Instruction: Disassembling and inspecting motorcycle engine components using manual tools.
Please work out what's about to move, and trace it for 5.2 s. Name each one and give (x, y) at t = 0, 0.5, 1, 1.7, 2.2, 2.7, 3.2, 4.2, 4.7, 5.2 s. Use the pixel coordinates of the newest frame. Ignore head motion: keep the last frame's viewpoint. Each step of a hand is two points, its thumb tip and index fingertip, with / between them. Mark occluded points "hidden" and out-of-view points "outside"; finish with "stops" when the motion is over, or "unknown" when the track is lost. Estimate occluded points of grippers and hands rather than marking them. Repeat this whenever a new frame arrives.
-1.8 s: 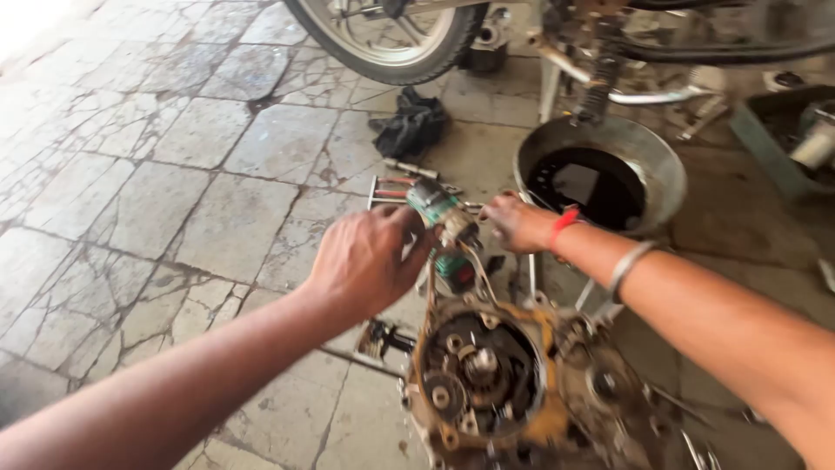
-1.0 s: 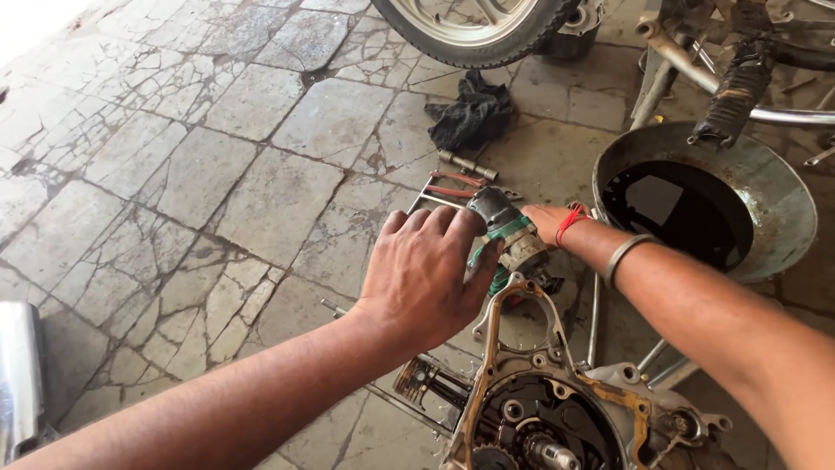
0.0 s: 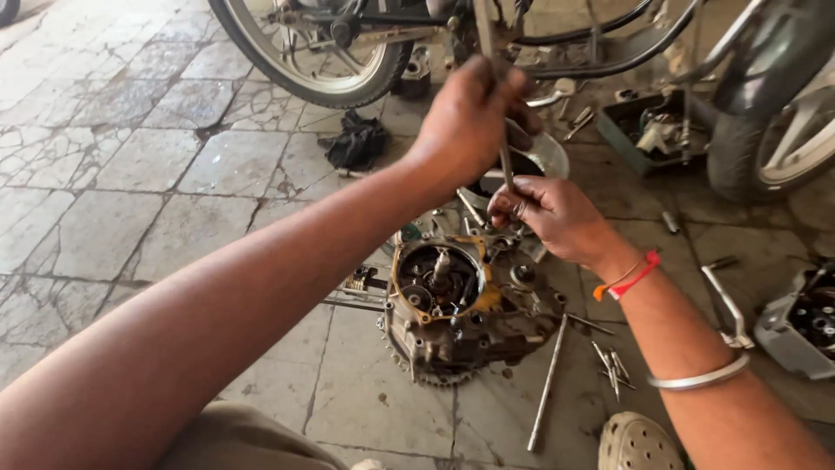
T-handle socket wrench: (498, 117) (558, 145) (562, 145) (563, 155) (568, 151) (571, 152) (573, 159) (569, 146) (563, 160) (520, 128)
left hand: (523, 73)/(526, 87) (576, 148)/(570, 148) (562, 137)/(579, 123) (580, 156)/(556, 134) (571, 155)/(566, 132) (564, 154)/(594, 130) (586, 149)/(584, 118) (572, 161)/(571, 136) (593, 145)/(593, 124) (518, 95)/(520, 74)
right hand: (501, 201)/(495, 213) (517, 226)/(515, 215) (523, 195)/(529, 188) (539, 193)/(528, 179) (538, 195)/(531, 186) (545, 193)/(539, 182) (537, 198)/(533, 187) (531, 208)/(532, 187) (541, 206)/(529, 193) (534, 223)/(526, 212)

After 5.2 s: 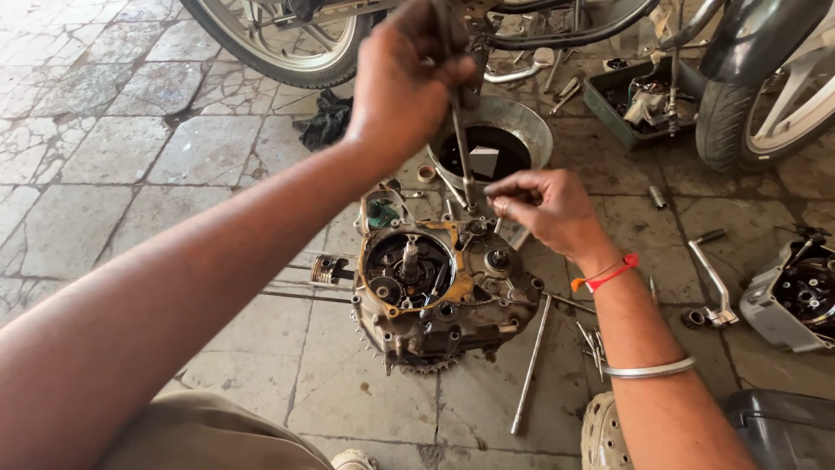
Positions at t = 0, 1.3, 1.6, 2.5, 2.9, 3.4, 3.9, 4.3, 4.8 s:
T-handle socket wrench: (455, 104) (390, 111) (338, 98) (255, 317) (241, 356) (259, 372) (260, 395) stops
engine crankcase with piston: (441, 290) (441, 290) (441, 290) (441, 290) (441, 290) (441, 290) (450, 291) (451, 304) (451, 294)
small engine bolt: (480, 227) (477, 229) (568, 196) (577, 303) (596, 341) hidden hidden hidden hidden
left hand: (465, 66)/(464, 40) (400, 68)/(391, 53) (328, 44)/(323, 34) unknown
right hand: (498, 205)/(489, 193) (496, 222)/(503, 210) (577, 191)/(571, 195) (579, 315)/(583, 315) (599, 349)/(601, 346) (539, 254)/(542, 265) (546, 250)/(523, 249) (537, 250)/(510, 248) (527, 250)/(508, 249)

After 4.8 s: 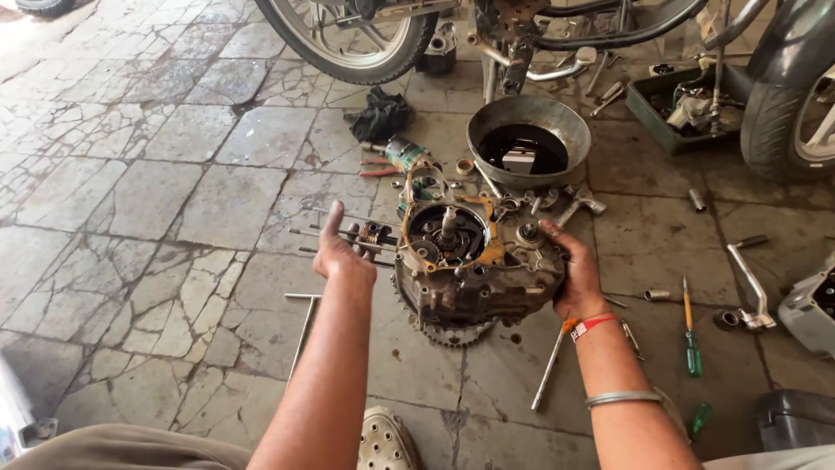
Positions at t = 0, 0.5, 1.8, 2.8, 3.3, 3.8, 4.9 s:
engine crankcase with piston: (476, 258) (478, 254) (474, 217) (472, 230) (469, 230) (482, 220) (434, 233)
left hand: (336, 201)/(339, 222) (340, 199)/(347, 218) (324, 152)/(346, 142) (324, 155)/(344, 152) (333, 147)/(339, 157) (321, 158)/(345, 146) (318, 161)/(352, 165)
right hand: (550, 223)/(533, 223) (551, 219)/(533, 221) (626, 227)/(581, 207) (579, 219)/(553, 223) (563, 224)/(539, 219) (586, 178)/(566, 190) (521, 226)/(508, 236)

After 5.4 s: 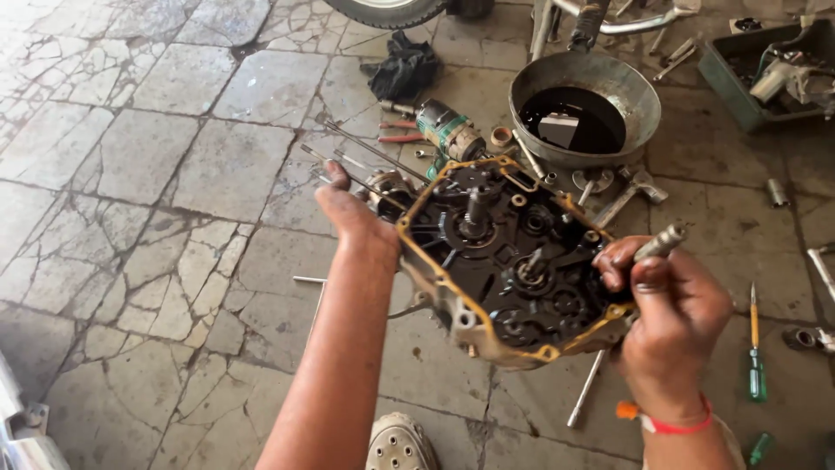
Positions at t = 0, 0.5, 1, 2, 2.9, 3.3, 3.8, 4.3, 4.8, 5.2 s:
engine crankcase with piston: (509, 258) (530, 254) (579, 267) (517, 257) (448, 252) (449, 264) (450, 266) (444, 269) (433, 271) (406, 276)
large toothed sprocket: (484, 330) (484, 330) (484, 330) (484, 330) hidden hidden hidden (467, 352) (452, 361) (428, 362)
left hand: (335, 165)/(360, 167) (340, 146)/(368, 132) (373, 154)/(408, 147) (311, 216)/(330, 203) (356, 148)/(379, 161) (409, 143)/(407, 160) (420, 155)/(395, 178) (438, 187)/(365, 170) (463, 181)/(430, 186) (412, 190)/(377, 186)
right hand: (640, 260)/(627, 277) (667, 267)/(668, 272) (724, 263)/(722, 269) (631, 205)/(623, 222) (529, 267)/(520, 262) (488, 301)/(492, 293) (482, 307)/(482, 291) (540, 300)/(530, 287) (532, 323)/(517, 312) (498, 306)/(488, 294)

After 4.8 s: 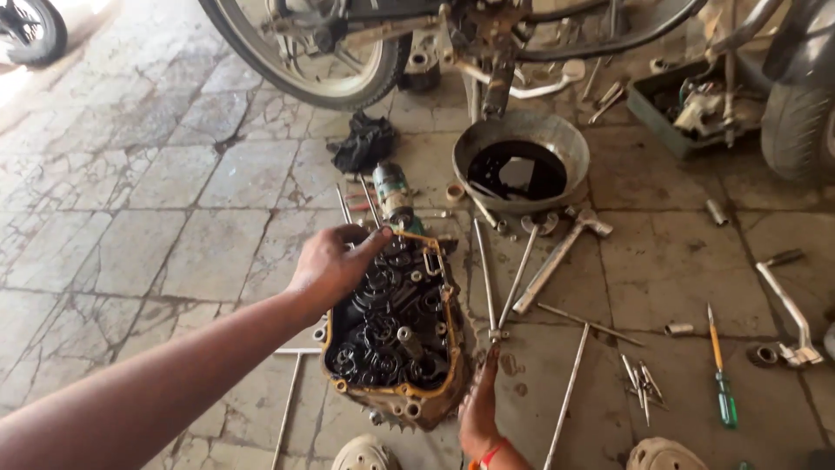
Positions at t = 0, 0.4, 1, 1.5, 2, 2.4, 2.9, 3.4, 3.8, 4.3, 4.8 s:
engine crankcase with piston: (389, 320) (366, 327) (341, 320) (344, 324) (343, 322) (348, 317) (342, 321) (343, 319) (342, 311) (349, 277) (341, 290)
large toothed sprocket: (424, 407) (402, 411) (399, 384) (395, 395) (402, 390) (410, 372) (410, 372) (410, 372) (410, 372) hidden hidden
green cordless impact wrench: (394, 200) (394, 200) (394, 200) (394, 200) (394, 200) (394, 200) (394, 200) (394, 200) (393, 203) (374, 167) (369, 169)
left hand: (390, 236)/(370, 242) (349, 249)/(322, 248) (318, 247)/(288, 247) (325, 243)/(284, 259) (329, 239)/(292, 259) (338, 241)/(296, 244) (329, 252)/(312, 248) (325, 253)/(308, 249) (329, 254)/(307, 247) (333, 258)/(310, 242) (333, 255)/(302, 248)
right hand: (495, 359)/(488, 349) (463, 345)/(459, 335) (445, 330)/(440, 320) (430, 324)/(424, 298) (443, 320)/(430, 304) (531, 290)/(544, 292) (534, 278)/(546, 291) (481, 262)/(495, 260) (407, 258)/(428, 241) (387, 223)/(403, 200) (411, 215)/(426, 201)

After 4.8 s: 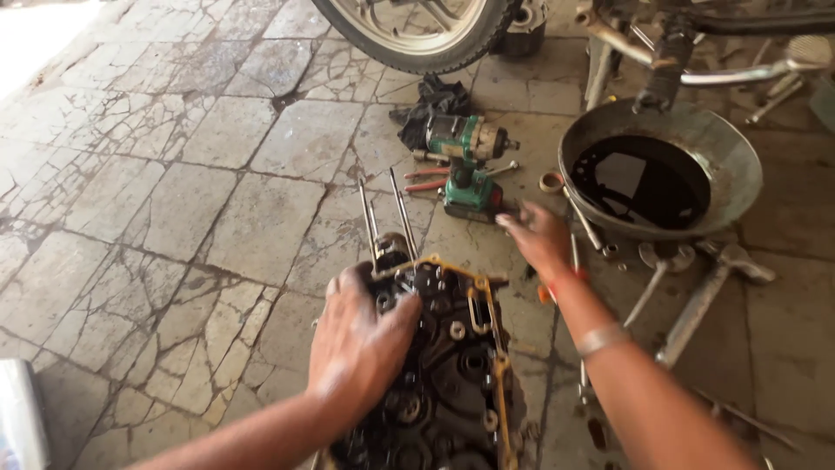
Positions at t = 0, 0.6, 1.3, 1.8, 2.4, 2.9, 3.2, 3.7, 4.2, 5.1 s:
engine crankcase with piston: (424, 372) (415, 419) (465, 395) (485, 379) (513, 433) (507, 399) (512, 414) (485, 426) (467, 440) (495, 407)
left hand: (410, 297)/(368, 273) (428, 317)/(403, 278) (501, 300)/(496, 237) (538, 313)/(525, 229) (469, 420)/(392, 298) (440, 358)/(373, 325) (439, 372)/(386, 341) (363, 368)/(338, 333) (346, 373)/(322, 339) (406, 376)/(359, 341)
right hand: (498, 224)/(517, 206) (532, 370)/(501, 376) (575, 409)/(524, 406) (561, 410)/(524, 386) (598, 428)/(541, 425) (757, 254)/(672, 245) (713, 270)/(661, 262) (792, 255)/(754, 259) (752, 279)/(715, 273) (719, 284)/(676, 280)

